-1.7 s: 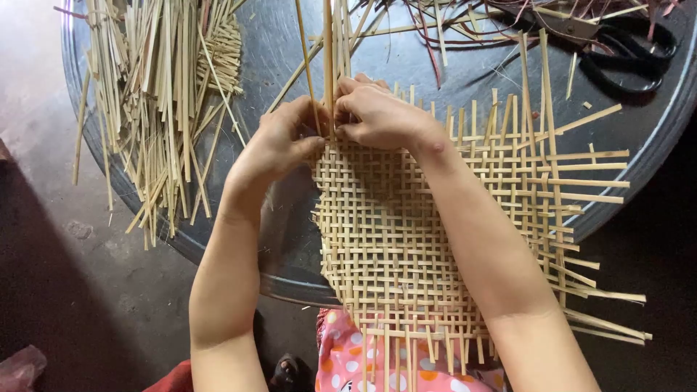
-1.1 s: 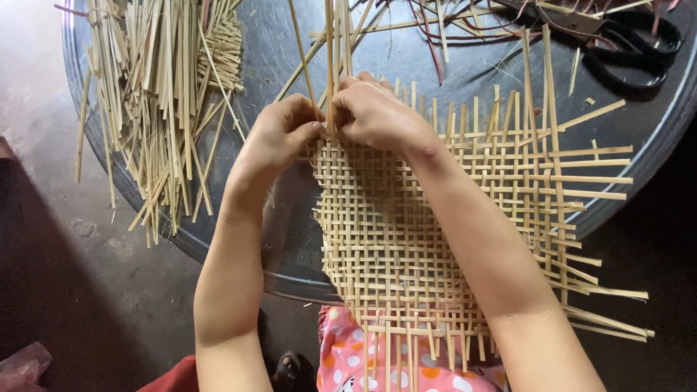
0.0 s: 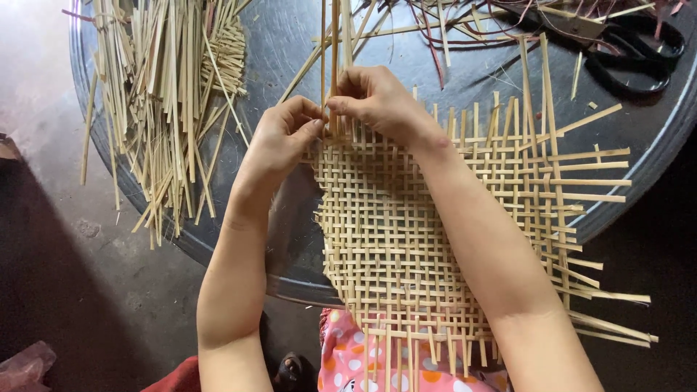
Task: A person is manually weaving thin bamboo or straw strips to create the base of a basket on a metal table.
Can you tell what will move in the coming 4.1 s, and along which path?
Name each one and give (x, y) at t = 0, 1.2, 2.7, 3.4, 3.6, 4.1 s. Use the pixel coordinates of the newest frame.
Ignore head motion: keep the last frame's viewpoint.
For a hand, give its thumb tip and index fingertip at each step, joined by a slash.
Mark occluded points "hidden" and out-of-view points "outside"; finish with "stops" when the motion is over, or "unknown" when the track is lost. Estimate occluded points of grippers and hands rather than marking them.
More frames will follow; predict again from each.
left hand: (323, 121)/(328, 124) (319, 136)/(324, 120) (318, 135)/(336, 117) (330, 119)/(304, 151) (333, 126)/(301, 148) (333, 118)/(313, 143)
right hand: (325, 103)/(334, 106) (327, 107)/(327, 101) (348, 77)/(350, 68) (376, 124)/(365, 118) (380, 129)/(365, 127) (383, 114)/(369, 109)

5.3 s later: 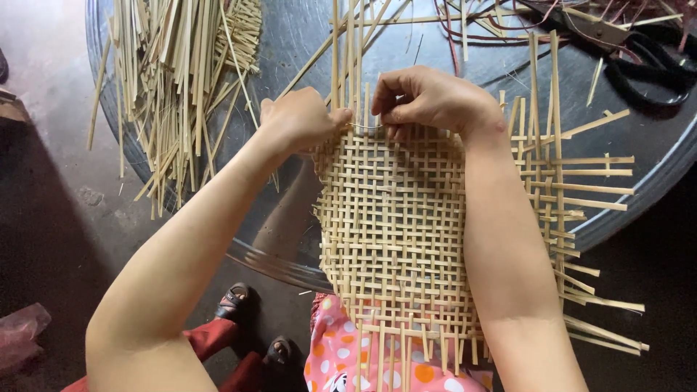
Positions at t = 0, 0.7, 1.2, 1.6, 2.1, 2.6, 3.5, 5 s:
left hand: (353, 108)/(317, 135) (346, 114)/(318, 137) (331, 116)/(325, 144) (333, 122)/(302, 129) (334, 122)/(309, 132) (327, 123)/(324, 134) (350, 124)/(349, 122) (338, 129)/(347, 124)
right hand: (385, 118)/(375, 118) (386, 109)/(372, 103) (389, 111)/(374, 107) (386, 116)/(373, 111) (383, 116)/(373, 112) (385, 100)/(378, 92) (382, 86)/(362, 94) (342, 50)/(337, 22)

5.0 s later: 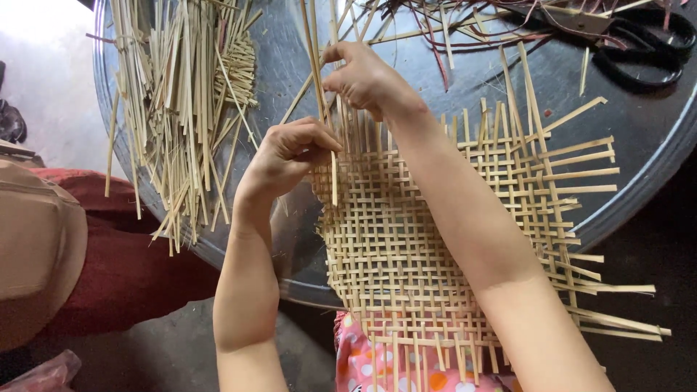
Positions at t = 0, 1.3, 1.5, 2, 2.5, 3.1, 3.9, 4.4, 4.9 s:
left hand: (332, 156)/(340, 151) (335, 137)/(332, 140) (329, 139)/(338, 138) (331, 132)/(319, 151) (333, 146)/(336, 139) (334, 158)/(337, 159) (338, 164)/(340, 160) (347, 152)/(349, 150) (342, 154)/(348, 149)
right hand: (330, 85)/(324, 62) (341, 125)/(335, 124) (316, 125)/(331, 134) (329, 126)/(351, 130) (358, 134)/(361, 142) (376, 130)/(375, 134) (375, 143)/(379, 145) (367, 143)/(370, 141) (354, 34)/(354, 35)

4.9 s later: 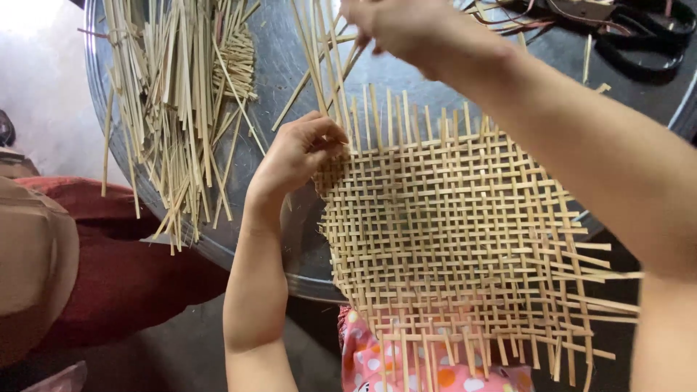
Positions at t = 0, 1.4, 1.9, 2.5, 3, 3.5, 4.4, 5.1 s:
left hand: (337, 150)/(344, 144) (343, 149)/(349, 143) (340, 156)/(341, 141) (348, 173)/(344, 156) (354, 176)/(343, 158) (357, 175)/(346, 148) (362, 147)/(366, 139) (371, 155)/(365, 150)
right hand: (346, 25)/(345, 26) (350, 120)/(343, 113) (373, 134)/(368, 135) (370, 148)/(370, 146) (374, 148)/(374, 147) (374, 147)/(376, 147) (377, 148)/(379, 148) (403, 23)/(403, 24)

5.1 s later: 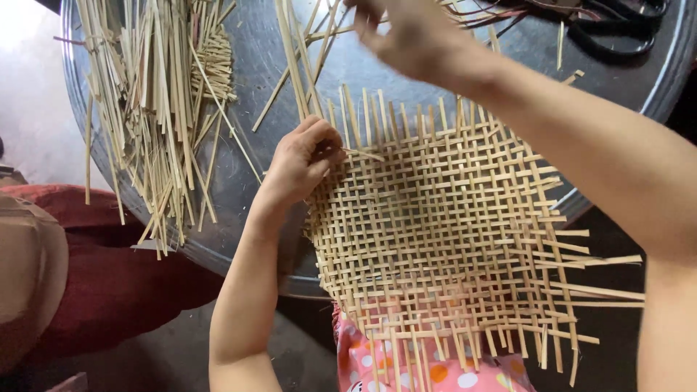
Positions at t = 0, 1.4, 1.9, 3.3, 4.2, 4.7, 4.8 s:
left hand: (342, 154)/(335, 150) (335, 138)/(333, 138) (338, 146)/(340, 145) (351, 177)/(340, 148) (358, 174)/(339, 150) (330, 167)/(328, 156) (339, 158)/(348, 147)
right hand: (359, 21)/(358, 22) (348, 127)/(343, 124) (342, 124)/(335, 124) (361, 144)/(357, 142) (359, 146)/(363, 145) (346, 145)/(341, 136) (366, 131)/(364, 130)

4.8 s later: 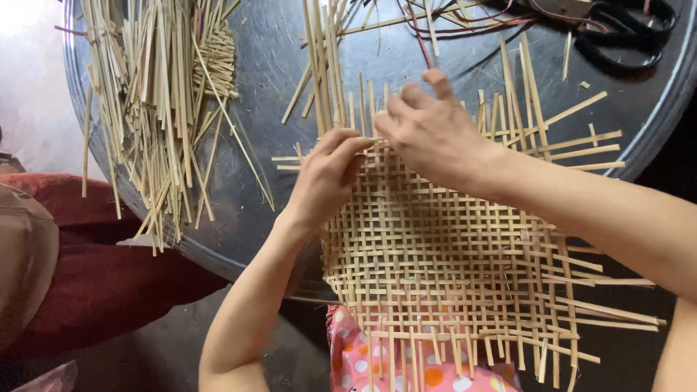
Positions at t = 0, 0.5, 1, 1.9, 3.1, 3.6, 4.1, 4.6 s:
left hand: (364, 154)/(375, 143) (388, 146)/(383, 143) (389, 145)/(386, 139) (378, 136)/(377, 133) (383, 144)/(383, 139) (392, 158)/(385, 148) (396, 184)/(384, 148) (398, 186)/(385, 148)
right hand: (394, 129)/(392, 128) (399, 81)/(407, 93) (392, 92)/(402, 96) (394, 81)/(385, 70) (390, 132)/(388, 133) (402, 135)/(406, 135) (399, 147)/(404, 141) (399, 150)/(405, 143)

